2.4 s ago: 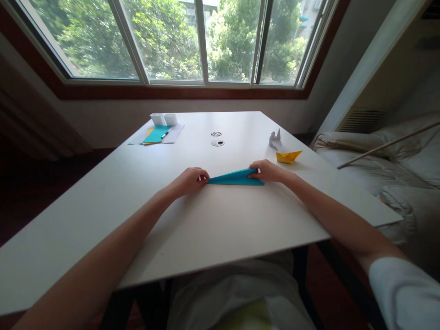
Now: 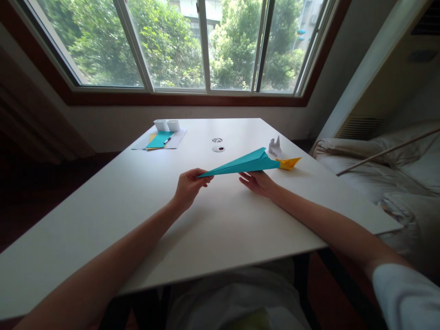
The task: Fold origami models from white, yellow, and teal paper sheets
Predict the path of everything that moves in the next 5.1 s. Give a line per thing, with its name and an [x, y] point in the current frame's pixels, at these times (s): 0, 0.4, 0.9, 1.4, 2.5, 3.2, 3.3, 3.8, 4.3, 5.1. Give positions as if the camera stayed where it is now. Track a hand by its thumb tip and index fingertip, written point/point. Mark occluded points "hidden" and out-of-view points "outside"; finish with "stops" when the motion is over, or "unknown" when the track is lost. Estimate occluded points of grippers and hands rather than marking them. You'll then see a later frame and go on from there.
teal origami paper: [244, 163] [256, 150] [303, 165] [301, 192] stops
left hand: [213, 179]/[211, 177] [218, 183]/[216, 178] [205, 176]/[205, 175] [207, 179]/[207, 178] [212, 166]/[201, 160] [213, 176]/[202, 168] [213, 176]/[202, 168] unknown
right hand: [243, 170]/[245, 164] [255, 154]/[258, 154] [311, 170]/[305, 168] [315, 190]/[307, 188] [224, 163]/[233, 155] [222, 174]/[232, 164] stops

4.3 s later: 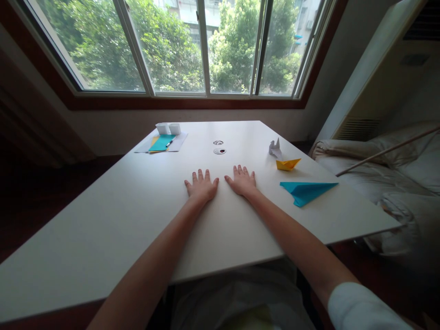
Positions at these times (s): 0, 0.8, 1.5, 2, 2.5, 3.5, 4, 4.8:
teal origami paper: [305, 192] [305, 192] [305, 192] [305, 192] [291, 181] [243, 143] [229, 152] [223, 150]

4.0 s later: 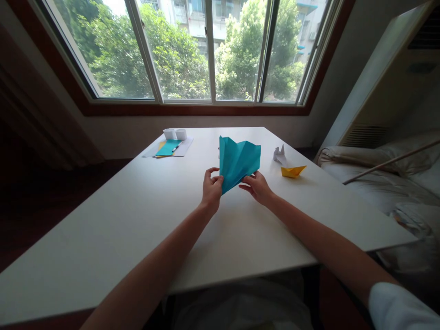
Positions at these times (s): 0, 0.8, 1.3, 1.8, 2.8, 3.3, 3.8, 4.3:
teal origami paper: [237, 160] [232, 159] [219, 157] [219, 163] [232, 184] [241, 194] [241, 193] [248, 198]
yellow origami paper: [292, 172] [292, 172] [292, 172] [292, 172] [292, 172] [292, 172] [290, 170] [252, 168]
left hand: [225, 175]/[220, 171] [224, 174]/[212, 167] [197, 167]/[204, 169] [197, 169]/[196, 170] [207, 182]/[210, 184] [232, 197]/[228, 180] [231, 198]/[227, 180] [238, 177]/[234, 163]
right hand: [240, 177]/[243, 171] [239, 170]/[238, 170] [236, 179]/[236, 173] [243, 173]/[244, 173] [234, 205]/[233, 207] [242, 192]/[234, 191] [298, 168]/[292, 163] [258, 167]/[256, 167]

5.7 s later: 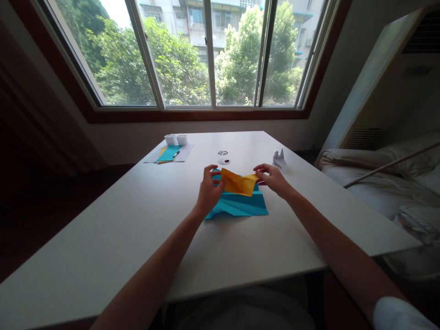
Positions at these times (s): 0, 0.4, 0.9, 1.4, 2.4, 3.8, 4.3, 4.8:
yellow origami paper: [239, 183] [231, 193] [238, 191] [238, 192] [238, 187] [233, 179] [235, 167] [234, 167]
left hand: [226, 180]/[219, 168] [225, 182]/[226, 183] [238, 188]/[243, 184] [237, 196]/[238, 189] [236, 187]/[234, 188] [227, 178]/[229, 169] [220, 172]/[214, 166] [229, 177]/[223, 177]
right hand: [255, 172]/[253, 172] [242, 186]/[235, 183] [243, 189]/[240, 189] [250, 174]/[245, 174] [243, 178]/[244, 183] [241, 178]/[240, 173] [248, 177]/[247, 172] [251, 171]/[253, 162]

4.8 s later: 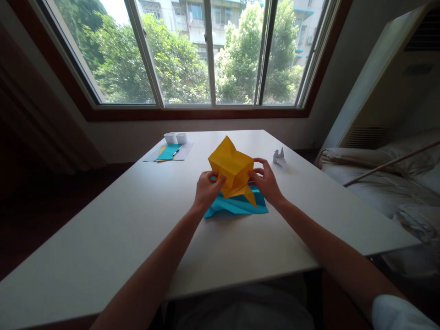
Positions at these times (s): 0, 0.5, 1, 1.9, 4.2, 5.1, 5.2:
teal origami paper: [235, 204] [235, 204] [235, 204] [235, 204] [235, 204] [260, 198] [257, 197]
yellow origami paper: [232, 168] [234, 168] [232, 168] [233, 171] [241, 179] [230, 188] [226, 188]
left hand: [227, 177]/[221, 177] [222, 171]/[222, 170] [217, 174]/[219, 170] [219, 181]/[222, 175] [210, 188]/[209, 189] [241, 199]/[235, 181] [238, 199]/[232, 181]
right hand: [249, 171]/[252, 162] [244, 176]/[244, 177] [247, 176]/[246, 175] [248, 174]/[247, 176] [270, 166]/[273, 169] [279, 153]/[282, 149] [281, 153]/[287, 149]

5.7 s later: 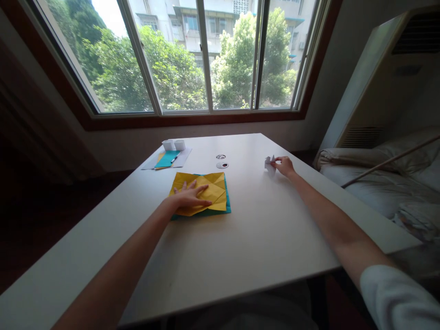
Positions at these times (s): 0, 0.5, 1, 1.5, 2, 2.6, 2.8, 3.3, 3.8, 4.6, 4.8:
teal origami paper: [226, 204] [174, 219] stops
white origami crane: [270, 163] [238, 190] [230, 188] [239, 190] [247, 186] [245, 185] [245, 184] [236, 188] [237, 195] stops
left hand: [211, 203]/[207, 186] [236, 183]/[235, 182] [223, 186]/[222, 186] [232, 194]/[235, 193] [229, 191]/[231, 188] [231, 193]/[226, 193] [230, 190]/[229, 189] [233, 186]/[231, 183] [237, 185]/[233, 190] [230, 183]/[219, 178] [232, 184]/[224, 180]
right hand: [272, 163]/[273, 162] [242, 182]/[243, 182] [249, 180]/[252, 175] [246, 181]/[241, 180] [251, 175]/[251, 176] [253, 173]/[251, 174] [253, 171]/[252, 172] [244, 195]/[241, 172] [243, 185]/[245, 177] [242, 188]/[241, 185] [241, 187]/[241, 187]

